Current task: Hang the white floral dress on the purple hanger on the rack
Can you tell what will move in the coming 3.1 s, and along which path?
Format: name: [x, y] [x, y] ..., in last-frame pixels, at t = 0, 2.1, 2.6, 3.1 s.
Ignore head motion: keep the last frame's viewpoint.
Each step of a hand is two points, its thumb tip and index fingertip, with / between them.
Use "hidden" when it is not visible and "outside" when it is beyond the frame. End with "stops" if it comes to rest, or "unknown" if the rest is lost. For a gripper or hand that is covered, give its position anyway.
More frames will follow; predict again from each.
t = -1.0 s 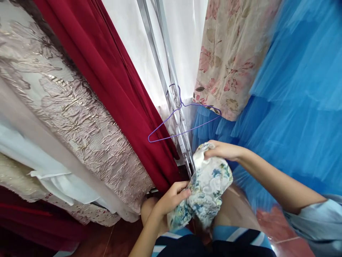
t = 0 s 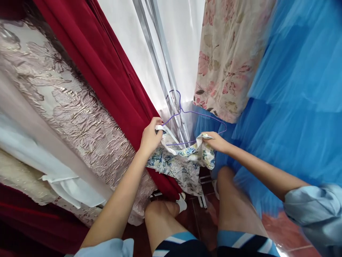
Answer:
white dress with blue flowers: [183, 163] hidden [175, 172] [174, 171]
purple wire hanger: [184, 125] hidden [174, 128] [174, 128]

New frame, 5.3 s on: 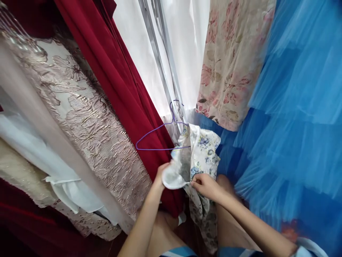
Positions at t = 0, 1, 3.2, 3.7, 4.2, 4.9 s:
white dress with blue flowers: [199, 168] [202, 177] [174, 175] [179, 172] [187, 172] [187, 169]
purple wire hanger: [175, 134] [175, 134] hidden hidden [185, 129] [185, 129]
left hand: [179, 160]/[177, 165] [170, 183]/[170, 188] unknown
right hand: [191, 182]/[193, 185] [218, 129]/[219, 131] [170, 174]/[166, 155] [204, 224]/[197, 219] [202, 192]/[196, 185] [198, 184]/[202, 191]

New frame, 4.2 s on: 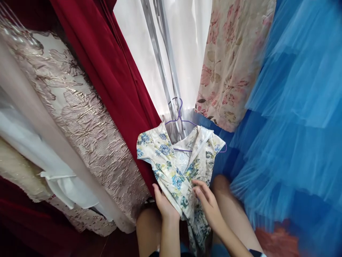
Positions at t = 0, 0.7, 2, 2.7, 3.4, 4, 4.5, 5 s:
white dress with blue flowers: [183, 171] [183, 168] [185, 164] [185, 156] [198, 161] [195, 161] [195, 184] [199, 201]
left hand: [162, 181]/[170, 172] [183, 194]/[174, 186] [202, 186]/[204, 183] [152, 122]/[153, 124] [189, 151]/[190, 153] [177, 151]/[178, 154] [189, 157]/[192, 159] [181, 197]/[182, 200]
right hand: [196, 191]/[191, 185] [193, 184]/[196, 191] [193, 129]/[194, 132] [191, 149]/[195, 153] [194, 154]/[191, 136] [204, 127]/[206, 125] [191, 155]/[186, 172] [212, 163]/[206, 162]

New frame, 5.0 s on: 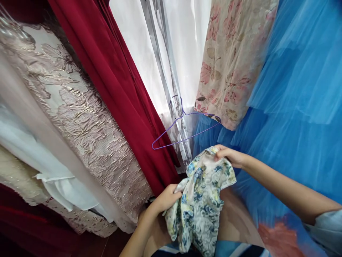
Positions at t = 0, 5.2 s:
white dress with blue flowers: [202, 200] [174, 172]
left hand: [183, 196]/[184, 199] [152, 202]/[152, 198]
right hand: [215, 162]/[208, 160] [193, 195]/[198, 202]

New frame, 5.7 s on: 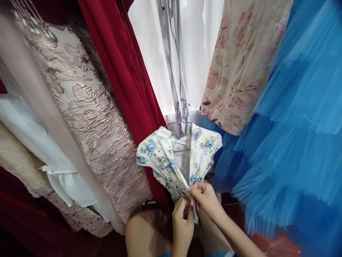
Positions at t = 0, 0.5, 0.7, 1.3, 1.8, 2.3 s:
white dress with blue flowers: [178, 163] [178, 167] [183, 171] [183, 167] [185, 165] [192, 198]
left hand: [190, 205]/[192, 211] [191, 203]/[195, 201] [176, 157]/[174, 144] [167, 133]/[168, 135] [148, 152]/[147, 154] [191, 170]/[192, 161]
right hand: [189, 189]/[191, 197] [183, 139]/[182, 143] [186, 146]/[185, 150] [182, 152]/[183, 155] [189, 193]/[190, 198] [187, 177]/[184, 177]

